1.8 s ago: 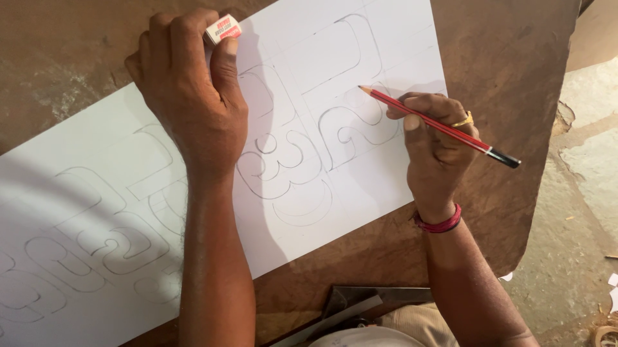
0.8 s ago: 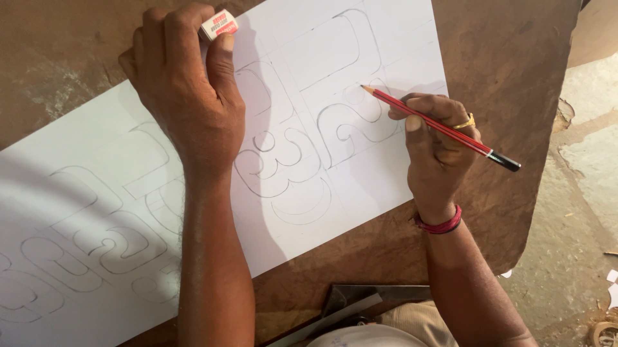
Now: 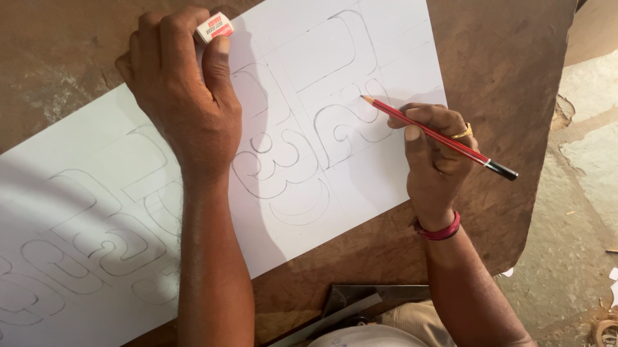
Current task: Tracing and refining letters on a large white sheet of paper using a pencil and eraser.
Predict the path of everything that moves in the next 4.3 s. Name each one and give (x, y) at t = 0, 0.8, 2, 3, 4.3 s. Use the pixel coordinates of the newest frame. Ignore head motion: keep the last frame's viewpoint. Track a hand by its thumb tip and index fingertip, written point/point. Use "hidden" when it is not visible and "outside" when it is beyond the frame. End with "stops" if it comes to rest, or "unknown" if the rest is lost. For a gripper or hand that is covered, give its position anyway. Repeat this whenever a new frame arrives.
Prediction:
red and black pencil: (438, 137) (437, 138) (426, 144) (420, 136) (420, 140)
right hand: (410, 122)/(410, 121) (408, 126)/(410, 118) (393, 133)/(397, 123) (389, 123)/(391, 116) (390, 126)/(393, 119)

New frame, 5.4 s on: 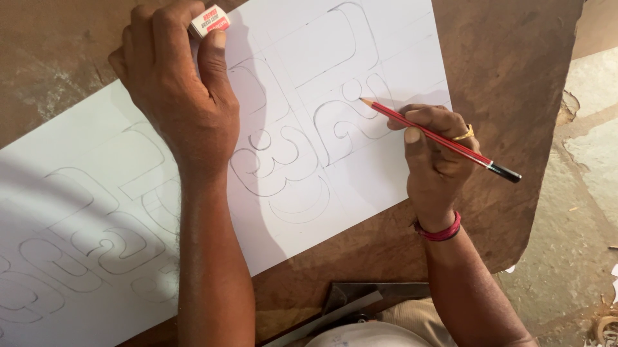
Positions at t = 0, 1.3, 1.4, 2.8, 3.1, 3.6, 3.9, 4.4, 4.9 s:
red and black pencil: (440, 139) (429, 178) (434, 178) (382, 186) (381, 186) (383, 186) (383, 187) (383, 188) (388, 189)
white and red eraser: (210, 22) (225, 22) (224, 22) (388, 88) (371, 58) (385, 81) (385, 92) (383, 82) (314, 179)
large white paper sheet with letters: (171, 189) (156, 193) (156, 197) (212, 173) (212, 173) (212, 173) (212, 173) (212, 173) (201, 182)
left hand: (216, 30)/(204, 2) (235, 25)/(217, 11) (234, 27)/(215, 10) (366, 90)/(363, 80) (354, 63)/(354, 52) (367, 87)/(368, 68) (366, 96)/(367, 80) (365, 86)/(365, 68) (291, 175)/(290, 164)
right hand: (406, 127)/(409, 122) (382, 181)/(425, 146) (395, 178)/(441, 145) (343, 210)/(372, 162) (344, 210)/(372, 162) (345, 211)/(373, 163) (345, 211)/(373, 164) (345, 213)/(374, 165) (348, 210)/(378, 166)

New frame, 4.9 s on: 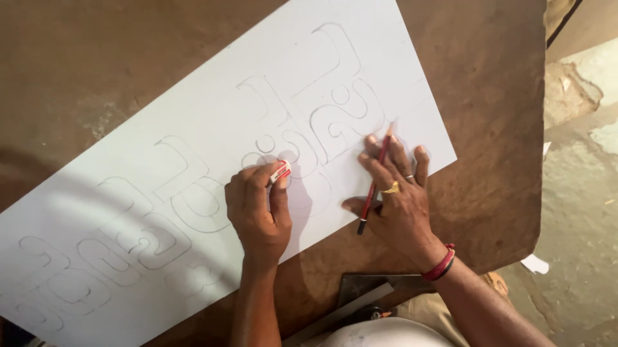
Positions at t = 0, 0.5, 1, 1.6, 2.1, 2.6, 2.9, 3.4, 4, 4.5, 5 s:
red and black pencil: (377, 177) (429, 169) (387, 190) (380, 197) (362, 189) (366, 197) (370, 196) (367, 199) (389, 193) (452, 173) (416, 188)
white and red eraser: (281, 172) (269, 187) (278, 199) (289, 289) (309, 303) (319, 333) stops
large white paper sheet with letters: (200, 186) (186, 196) (185, 207) (164, 227) (164, 227) (164, 227) (164, 227) (164, 227) (164, 227) (188, 213) (162, 222)
steel ruler: (340, 312) (340, 312) (340, 312) (340, 312) (340, 312) (315, 305) (302, 301) (271, 223) (214, 205) (228, 194) (335, 249)
left hand: (281, 174)/(277, 165) (269, 191)/(262, 181) (277, 204)/(272, 193) (282, 298)/(287, 289) (304, 305)/(298, 292) outside outside/(263, 336) (255, 282)/(239, 261) (238, 264)/(213, 246) (245, 250)/(230, 233) (310, 281)/(309, 263)
right hand: (343, 202)/(363, 157) (391, 189)/(423, 141) (355, 217)/(379, 165) (347, 227)/(365, 177) (323, 222)/(347, 172) (332, 226)/(352, 179) (336, 224)/(356, 178) (338, 224)/(353, 181) (359, 213)/(378, 171) (418, 181)/(443, 144) (386, 198)/(400, 164)

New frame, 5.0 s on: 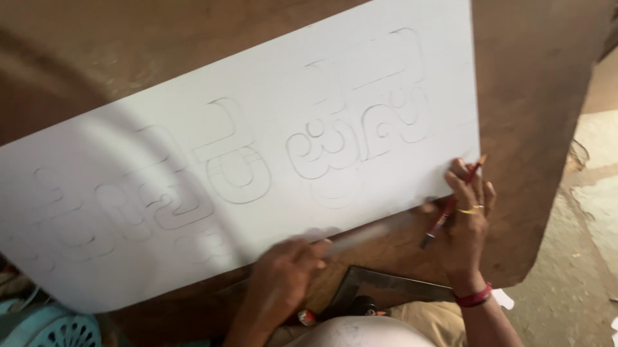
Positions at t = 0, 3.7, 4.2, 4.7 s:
large white paper sheet with letters: (235, 156) (312, 148) (333, 154) (321, 150)
steel ruler: (352, 238) (352, 297) stops
left hand: (322, 262)/(327, 244) (22, 253)/outside (48, 250)/(9, 246) (41, 263)/outside

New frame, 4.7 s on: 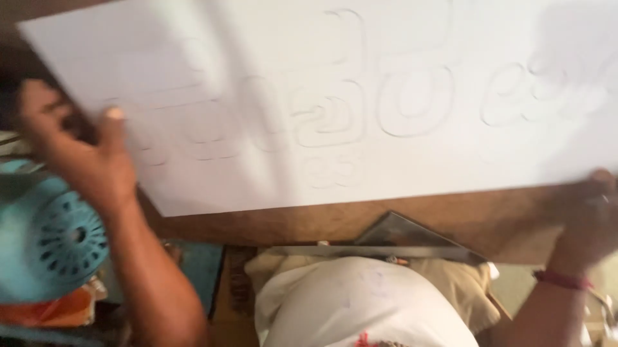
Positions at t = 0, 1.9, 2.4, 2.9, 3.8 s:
red and black pencil: hidden (546, 258) (530, 266) (515, 272) (500, 261)
steel ruler: (372, 253) (372, 253) (373, 255) (361, 247) (373, 237)
right hand: (599, 177)/(602, 187) (517, 241)/(527, 227) (499, 255)/(507, 239) (479, 258)/(495, 242) (467, 253)/(479, 234)

